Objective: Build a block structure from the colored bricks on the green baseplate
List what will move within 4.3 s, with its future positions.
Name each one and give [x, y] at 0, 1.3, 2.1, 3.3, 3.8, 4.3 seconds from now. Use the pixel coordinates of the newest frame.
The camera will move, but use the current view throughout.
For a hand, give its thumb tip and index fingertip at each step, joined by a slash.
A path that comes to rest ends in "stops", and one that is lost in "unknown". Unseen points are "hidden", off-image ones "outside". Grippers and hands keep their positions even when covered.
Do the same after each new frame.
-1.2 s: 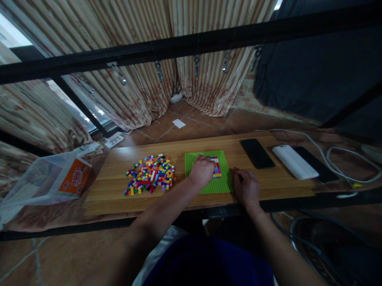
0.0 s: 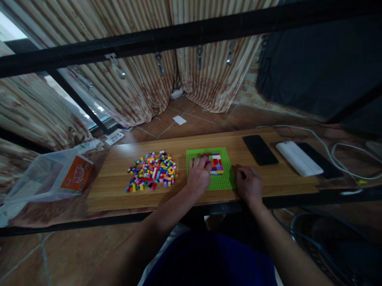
small red brick: hidden hidden hidden [158, 169] [213, 174] [224, 164]
left hand: [211, 168]/[212, 165] [117, 187]/[115, 180] [124, 178]/[124, 174] stops
right hand: [239, 171]/[236, 173] [239, 173]/[239, 172] [165, 189]/[165, 185] [157, 168]/[161, 169] [214, 170]/[217, 168] [222, 165]/[225, 162]

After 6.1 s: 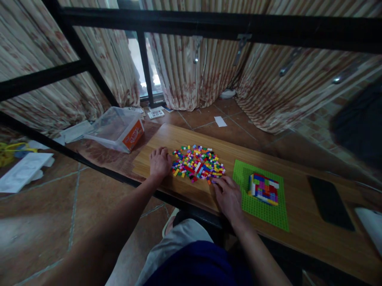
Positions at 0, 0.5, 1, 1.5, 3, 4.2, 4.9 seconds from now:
small yellow brick: [183, 175] [183, 175] [184, 176] [187, 176] [220, 181] hidden hidden
right hand: [216, 183]/[211, 180] [193, 178]/[190, 176] [183, 177]/[183, 176] [186, 178]/[185, 181] [223, 184]/[219, 182] [202, 178]/[196, 175] [209, 176]/[206, 174]

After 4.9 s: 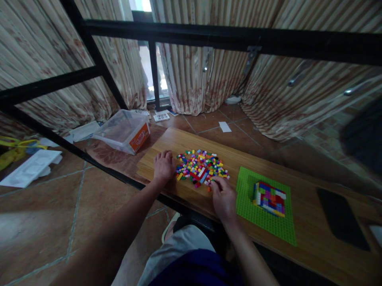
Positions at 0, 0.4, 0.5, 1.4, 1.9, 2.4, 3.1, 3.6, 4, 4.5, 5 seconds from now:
small pale pink brick: [211, 180] [215, 181] [219, 180] [215, 181] [258, 198] [286, 198] [281, 195] [278, 194] hidden hidden hidden
right hand: [214, 182]/[210, 180] [216, 182]/[214, 180] [217, 182]/[217, 177] [217, 182]/[214, 179] [262, 197]/[260, 193] [288, 199]/[286, 198] [283, 196]/[284, 194] [280, 197]/[283, 195] [306, 200]/[307, 204] [233, 189]/[227, 186] [227, 191]/[222, 188]

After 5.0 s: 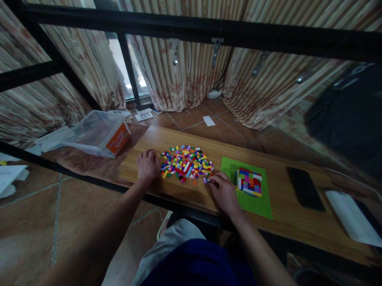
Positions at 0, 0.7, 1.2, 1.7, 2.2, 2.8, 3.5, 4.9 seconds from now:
dark green brick: [181, 177] [181, 177] [178, 178] [176, 180] [178, 178] [180, 177] [263, 183] [259, 180]
right hand: [211, 182]/[206, 180] [191, 181]/[185, 179] [170, 178]/[166, 178] [180, 181]/[176, 179] [181, 179]/[177, 179] [182, 178]/[180, 178] [267, 184]/[263, 183] [261, 180]/[263, 178]

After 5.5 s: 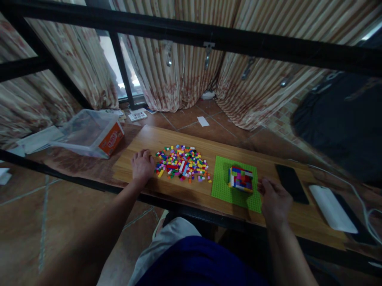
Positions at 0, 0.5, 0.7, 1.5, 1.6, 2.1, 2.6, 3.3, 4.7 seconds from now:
magenta brick: hidden hidden [170, 174] [195, 171] [196, 172] [208, 174] [252, 186] [251, 178] hidden
right hand: [262, 179]/[262, 180] [180, 182]/[175, 181] [171, 179]/[168, 181] [197, 171]/[194, 171] [198, 170]/[195, 171] [210, 174]/[209, 175] [254, 186]/[252, 185] [252, 176]/[253, 177] [242, 179]/[243, 177]

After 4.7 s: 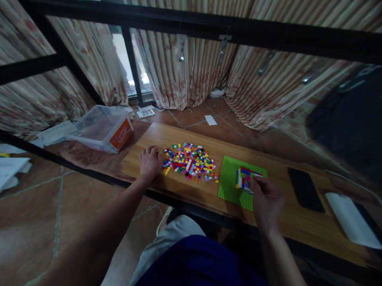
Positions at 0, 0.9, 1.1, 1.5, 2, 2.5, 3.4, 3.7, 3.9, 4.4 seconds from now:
dark purple brick: hidden [177, 171] [178, 172] [206, 175] [264, 183] [260, 181] [261, 181] [261, 181] hidden hidden
right hand: [251, 180]/[251, 178] [178, 171]/[178, 172] [177, 171]/[176, 173] [208, 176]/[207, 176] [267, 184]/[265, 186] [264, 183]/[261, 181] [263, 181]/[261, 181] [264, 181]/[262, 182] [271, 184]/[269, 184] [213, 186]/[209, 184]

